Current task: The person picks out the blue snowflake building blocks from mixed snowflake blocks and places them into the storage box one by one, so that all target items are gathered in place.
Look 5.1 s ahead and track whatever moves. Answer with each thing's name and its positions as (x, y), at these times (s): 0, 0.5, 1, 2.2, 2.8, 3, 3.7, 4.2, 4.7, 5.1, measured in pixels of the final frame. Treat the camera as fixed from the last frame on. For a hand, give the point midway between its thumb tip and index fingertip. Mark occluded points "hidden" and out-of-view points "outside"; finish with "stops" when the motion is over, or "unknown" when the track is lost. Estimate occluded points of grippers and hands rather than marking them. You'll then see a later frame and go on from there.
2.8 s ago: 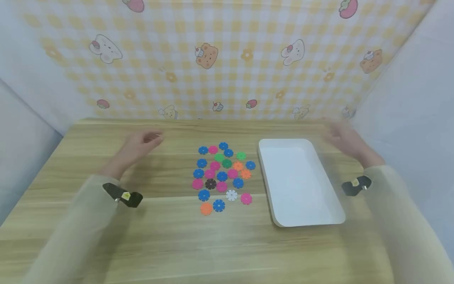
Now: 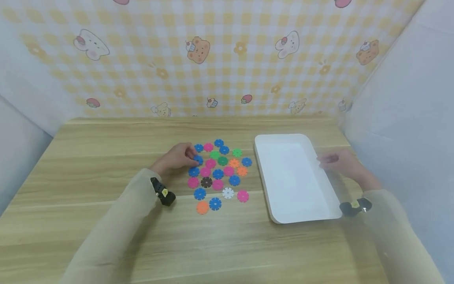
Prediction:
blue snowflake block: (199, 160) (224, 160) (275, 175) (272, 190) stops
blue snowflake block: (199, 148) (199, 148) (199, 148) (199, 148) (199, 148) (199, 148) (199, 147) (199, 146) (214, 144) (245, 157)
left hand: (194, 160) (222, 156) (275, 171) (277, 182) (228, 145) (208, 143) (194, 148) (194, 146) (210, 141) (243, 154)

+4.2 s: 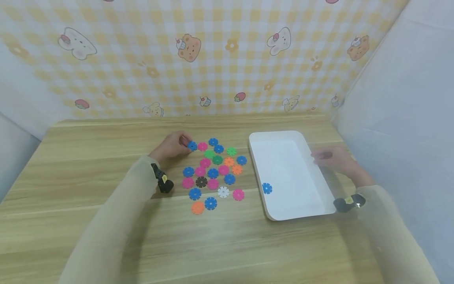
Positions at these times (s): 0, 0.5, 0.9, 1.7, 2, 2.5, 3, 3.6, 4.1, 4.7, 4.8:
blue snowflake block: (192, 146) (208, 143) (239, 156) (265, 169) (264, 172) (264, 174) (265, 178) stops
left hand: (187, 146) (203, 140) (237, 153) (267, 165) (267, 168) (266, 170) (265, 174) (266, 164) (230, 151) (207, 141) (208, 141)

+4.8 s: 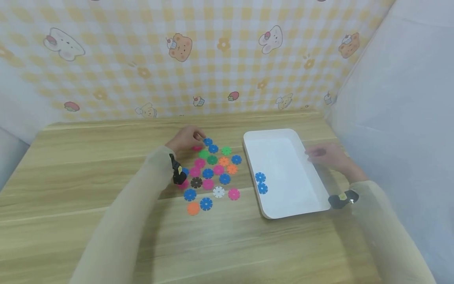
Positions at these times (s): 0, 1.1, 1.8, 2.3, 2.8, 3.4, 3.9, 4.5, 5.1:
blue snowflake block: (208, 142) (208, 141) (209, 141) (226, 136) (252, 146) (261, 160) (259, 164) stops
left hand: (202, 142) (204, 142) (204, 140) (222, 133) (250, 144) (260, 156) (257, 159) (259, 157) (237, 151)

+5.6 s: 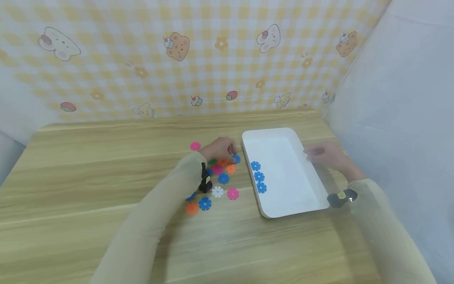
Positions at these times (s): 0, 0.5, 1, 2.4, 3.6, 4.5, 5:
blue snowflake block: (236, 159) (236, 158) (237, 158) (254, 154) stops
left hand: (233, 158) (233, 158) (234, 155) (255, 150) (240, 140) (209, 149) (208, 149)

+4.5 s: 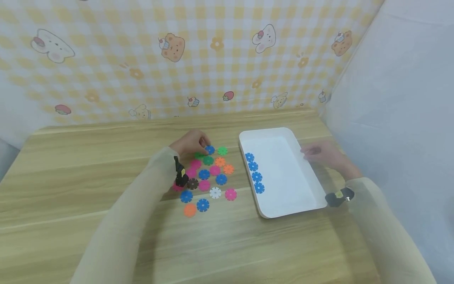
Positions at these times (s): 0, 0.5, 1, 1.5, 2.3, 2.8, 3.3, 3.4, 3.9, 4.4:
blue snowflake block: (210, 150) (210, 149) (225, 143) (249, 140) (247, 147) stops
left hand: (206, 150) (205, 150) (222, 139) (246, 135) (247, 141) (245, 140) (243, 142) (247, 141) (234, 144) (205, 166)

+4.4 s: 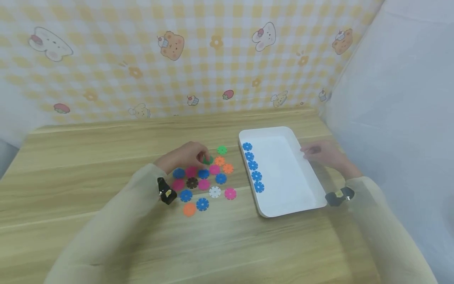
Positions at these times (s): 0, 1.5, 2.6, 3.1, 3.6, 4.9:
blue snowflake block: (204, 174) (213, 172) (273, 182) stops
left hand: (204, 166) (210, 170) (272, 179) (271, 181) (256, 166) (218, 179)

